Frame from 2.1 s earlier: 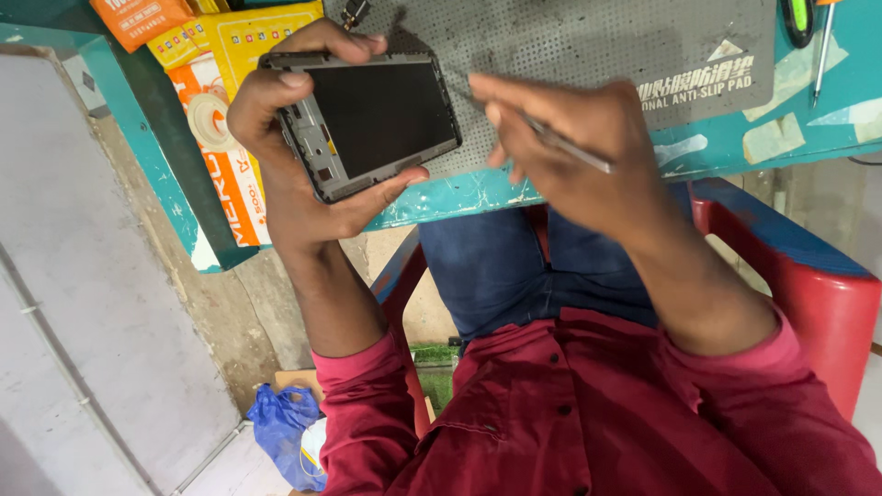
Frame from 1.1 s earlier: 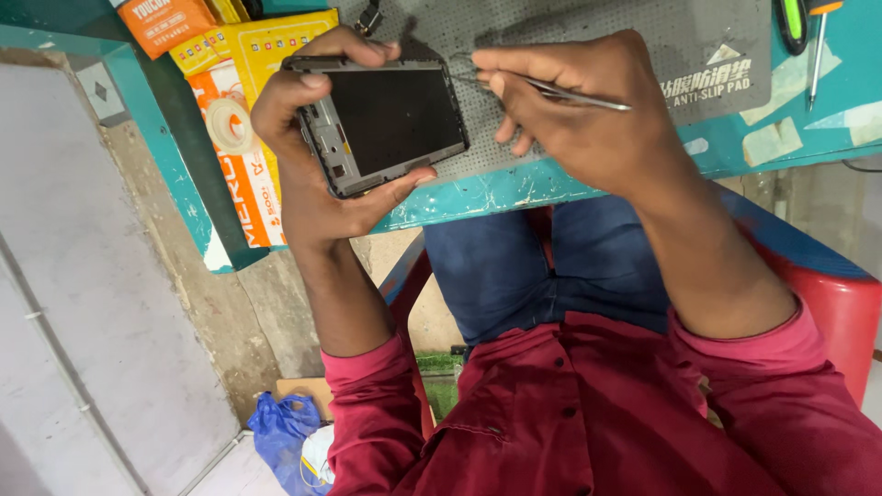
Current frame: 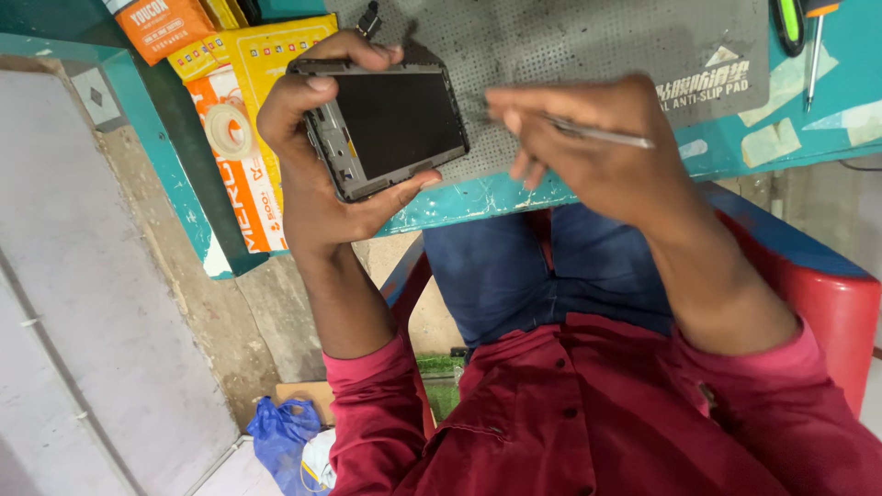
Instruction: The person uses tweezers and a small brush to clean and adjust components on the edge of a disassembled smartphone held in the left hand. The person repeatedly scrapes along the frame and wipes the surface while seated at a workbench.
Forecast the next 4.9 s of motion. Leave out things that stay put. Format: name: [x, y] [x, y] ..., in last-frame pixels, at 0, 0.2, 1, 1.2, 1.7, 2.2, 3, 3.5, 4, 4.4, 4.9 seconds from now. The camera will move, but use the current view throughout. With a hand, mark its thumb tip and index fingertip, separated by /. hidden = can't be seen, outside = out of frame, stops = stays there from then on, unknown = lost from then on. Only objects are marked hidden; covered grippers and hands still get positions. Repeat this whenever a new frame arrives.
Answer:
disassembled smartphone frame: [384, 125] [385, 126] [386, 131] [388, 131] [386, 133] [387, 134] [386, 141] [391, 140] [373, 146] stops
metal tweezers: [560, 125] [552, 130] [571, 146] [567, 133] [565, 138] [547, 133] [555, 95] [605, 156] [664, 148] [666, 260] [671, 240]
left hand: [454, 180]/[327, 84] [452, 182]/[331, 87] [450, 183]/[326, 91] [452, 186]/[328, 95] [448, 185]/[326, 97] [450, 188]/[331, 100] [453, 191]/[331, 101] [455, 187]/[319, 83] [456, 168]/[249, 110] [455, 175]/[259, 121] [459, 175]/[263, 121]
right hand: [511, 119]/[492, 99] [510, 128]/[494, 102] [526, 140]/[503, 120] [522, 131]/[502, 106] [519, 135]/[502, 112] [504, 131]/[490, 103] [504, 96]/[490, 75] [547, 154]/[527, 132] [620, 129]/[616, 100] [646, 231]/[661, 211] [648, 204]/[662, 188]

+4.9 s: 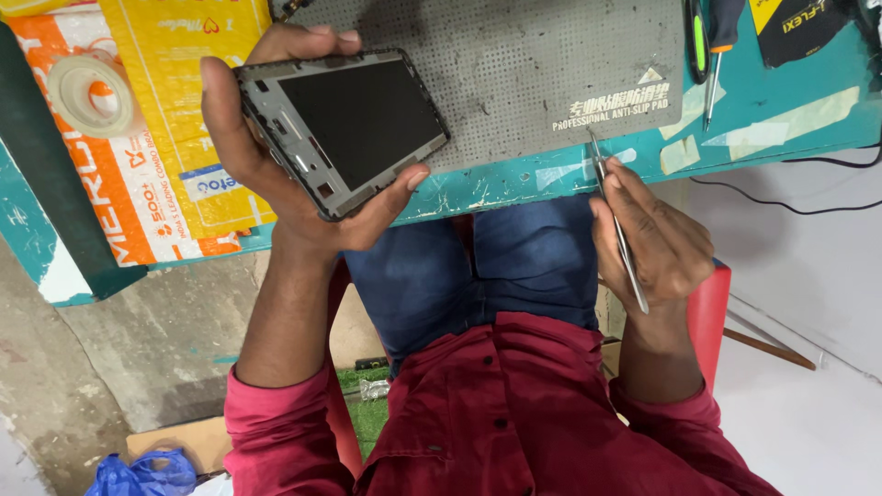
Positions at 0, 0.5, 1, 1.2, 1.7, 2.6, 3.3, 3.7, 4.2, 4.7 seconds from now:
metal tweezers: [617, 223] [645, 224] [684, 185] [688, 183] [710, 187] [740, 188] [755, 204] [712, 205] [679, 218] [665, 205]
left hand: [429, 163]/[205, 81] [435, 161]/[213, 85] [438, 160]/[215, 89] [440, 163]/[221, 85] [439, 162]/[220, 86] [433, 167]/[214, 98] [433, 170]/[213, 102] [433, 173]/[217, 104] [432, 169]/[214, 100] [437, 172]/[225, 98]
right hand: [595, 191]/[610, 176] [623, 195]/[638, 180] [680, 160]/[658, 162] [688, 156]/[663, 159] [729, 157]/[688, 170] [729, 161]/[719, 152] [745, 185]/[746, 171] [685, 177]/[711, 165] [667, 198]/[661, 198] [648, 176]/[645, 162]

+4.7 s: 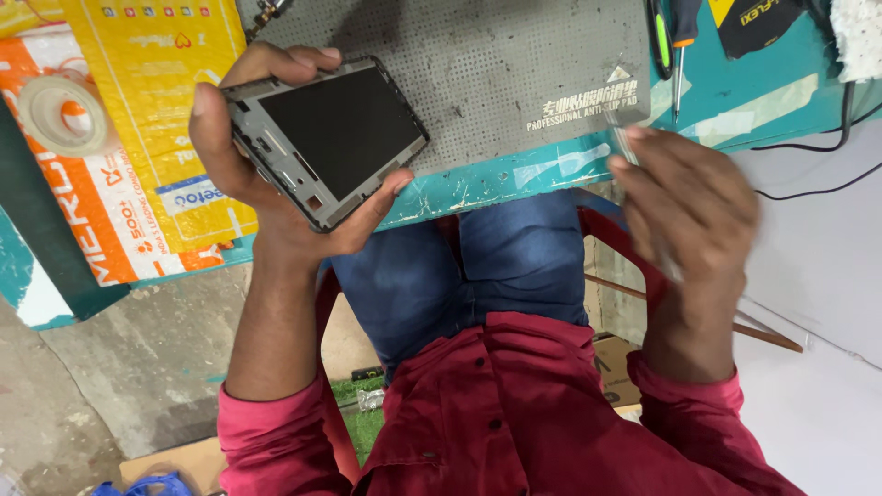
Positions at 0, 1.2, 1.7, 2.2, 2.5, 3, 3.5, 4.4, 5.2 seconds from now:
disassembled smartphone frame: [328, 136] [328, 141] [327, 145] [258, 164] [216, 139] [272, 160] [272, 175] [267, 169] [239, 173]
metal tweezers: [642, 196] [748, 179] [547, 26] stops
green and black brush: [659, 30] [659, 30] [659, 30] [587, 109] [551, 148] [448, 208] [407, 247] [461, 243] [423, 268]
left hand: [418, 174]/[198, 108] [423, 173]/[203, 124] [417, 176]/[185, 120] [304, 242]/[125, 68] [99, 162]/[228, 55] [148, 143]/[301, 99] [160, 149]/[289, 120] [165, 169]/[295, 112] [161, 226]/[250, 27]
right hand: [624, 169]/[620, 155] [762, 158]/[656, 109] [573, 97]/outside unknown

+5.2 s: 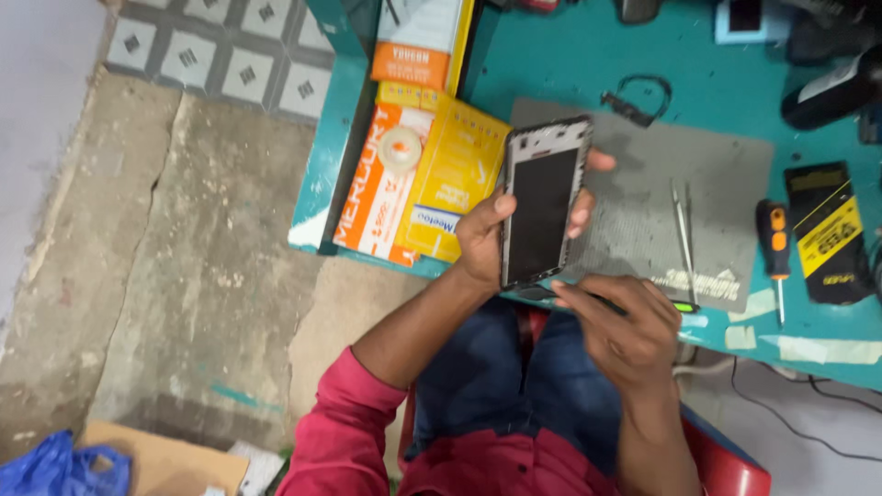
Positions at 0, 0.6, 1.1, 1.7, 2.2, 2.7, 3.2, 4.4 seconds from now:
disassembled smartphone frame: [543, 203] [532, 209] [531, 198] [533, 196] [545, 205] [552, 209] [557, 209] [546, 222]
green and black brush: [609, 299] [644, 298] [670, 297] [657, 290] [656, 301] [653, 306] [667, 310] [637, 303]
left hand: [507, 200]/[588, 155] [493, 195]/[566, 149] [490, 188]/[568, 141] [491, 187]/[566, 149] [500, 194]/[589, 167] [503, 201]/[597, 175] [510, 200]/[598, 175] [493, 208]/[593, 192]
right hand: [563, 296]/[556, 285] [598, 287]/[595, 272] [627, 283]/[619, 272] [622, 284]/[621, 273] [624, 295]/[624, 288] [610, 310]/[614, 302] [626, 310]/[632, 302] [626, 302]/[627, 293]

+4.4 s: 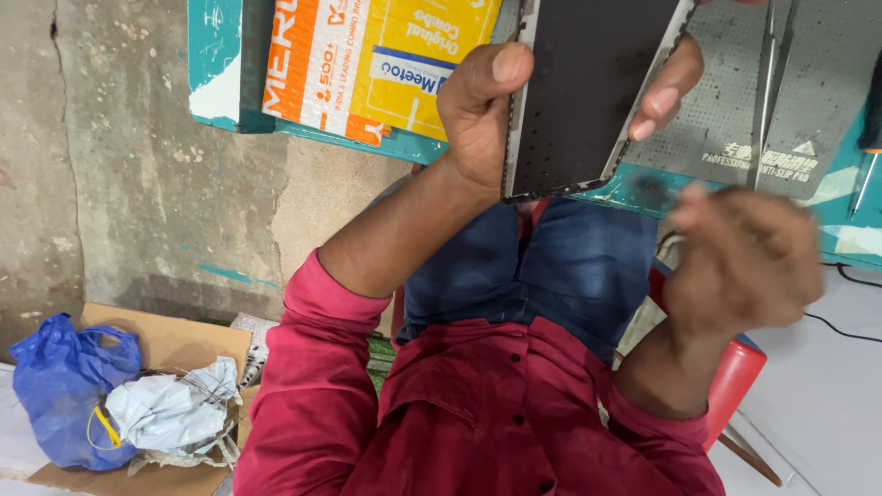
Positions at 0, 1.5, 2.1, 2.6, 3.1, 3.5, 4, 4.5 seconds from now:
disassembled smartphone frame: [590, 83] [555, 95] [575, 95] [565, 97] [534, 102] [550, 102] [561, 105] [540, 110]
green and black brush: [717, 209] [612, 136] stops
left hand: [502, 62]/[678, 20] [472, 53]/[604, 83] [502, 131]/[652, 74] [486, 117]/[640, 78] [450, 90]/[599, 95] [479, 83]/[601, 83] [504, 93]/[615, 90] [466, 84]/[587, 93]
right hand: [683, 195]/[689, 184] [569, 212]/[589, 225] [572, 193]/[595, 192] [574, 191]/[606, 195] [578, 185]/[602, 196] [533, 224]/[559, 211] [528, 216]/[542, 224] [588, 194]/[570, 222]

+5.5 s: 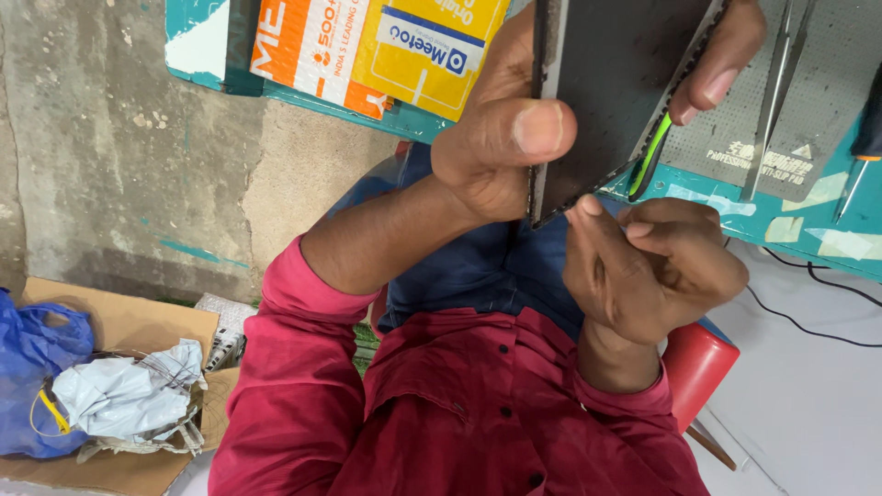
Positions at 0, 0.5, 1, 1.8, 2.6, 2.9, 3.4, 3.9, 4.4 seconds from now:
disassembled smartphone frame: [617, 80] [626, 80] [603, 79] [602, 76] [603, 78] [601, 78] [588, 59] [709, 29] [721, 39]
green and black brush: [661, 131] [661, 131] [661, 131] [661, 131] [661, 131] [661, 131] [661, 131] [768, 58] outside
left hand: [541, 128]/[681, 89] [562, 127]/[687, 92] [529, 118]/[671, 74] [524, 136]/[680, 58] [529, 158]/[680, 62] [527, 154]/[669, 71] [551, 188]/[678, 4] [657, 228]/outside [672, 158]/outside
right hand: [575, 195]/[587, 204] [575, 205]/[601, 209] [592, 188]/[614, 187] [553, 213]/[582, 206] [534, 225]/[559, 215] [546, 228]/[561, 222] [613, 166]/[639, 158] [719, 108]/[772, 63] [770, 123]/[825, 103]

